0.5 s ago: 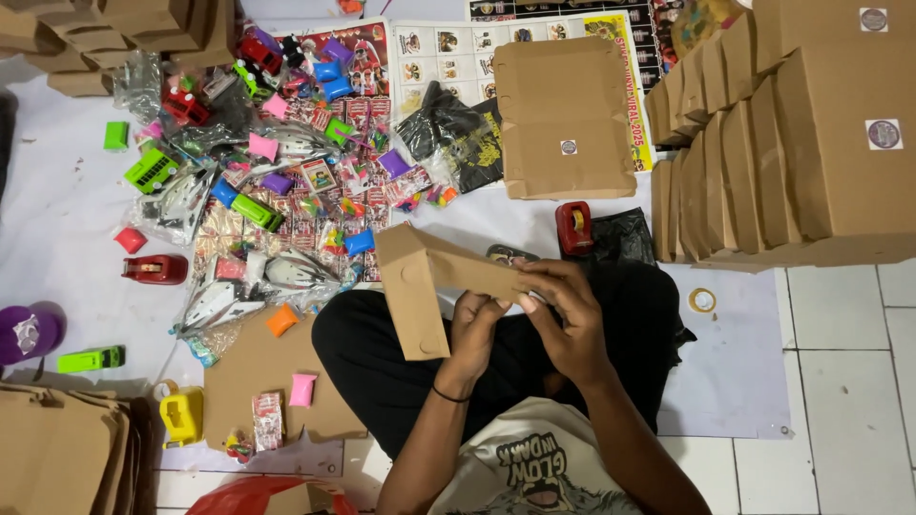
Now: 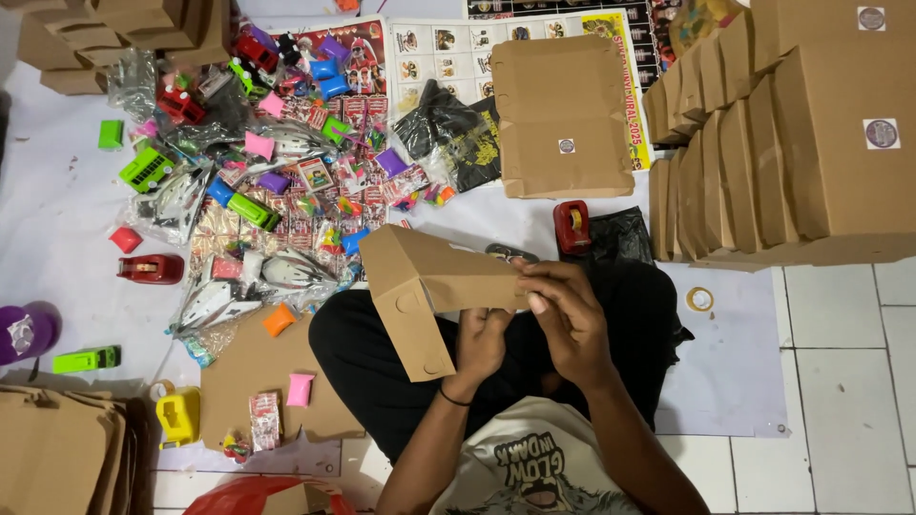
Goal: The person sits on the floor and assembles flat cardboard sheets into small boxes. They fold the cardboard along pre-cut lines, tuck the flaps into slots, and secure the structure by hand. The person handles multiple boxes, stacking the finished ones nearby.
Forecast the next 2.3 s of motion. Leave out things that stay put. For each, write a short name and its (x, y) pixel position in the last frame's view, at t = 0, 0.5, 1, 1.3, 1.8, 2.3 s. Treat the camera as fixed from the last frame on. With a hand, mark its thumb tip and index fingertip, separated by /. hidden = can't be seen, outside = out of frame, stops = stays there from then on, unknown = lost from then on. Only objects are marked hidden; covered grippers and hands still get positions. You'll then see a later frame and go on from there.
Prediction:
left hand: (507, 312)/(512, 282) (510, 316)/(506, 283) (497, 320)/(495, 288) (497, 325)/(488, 290) (508, 323)/(506, 289) (508, 332)/(509, 304)

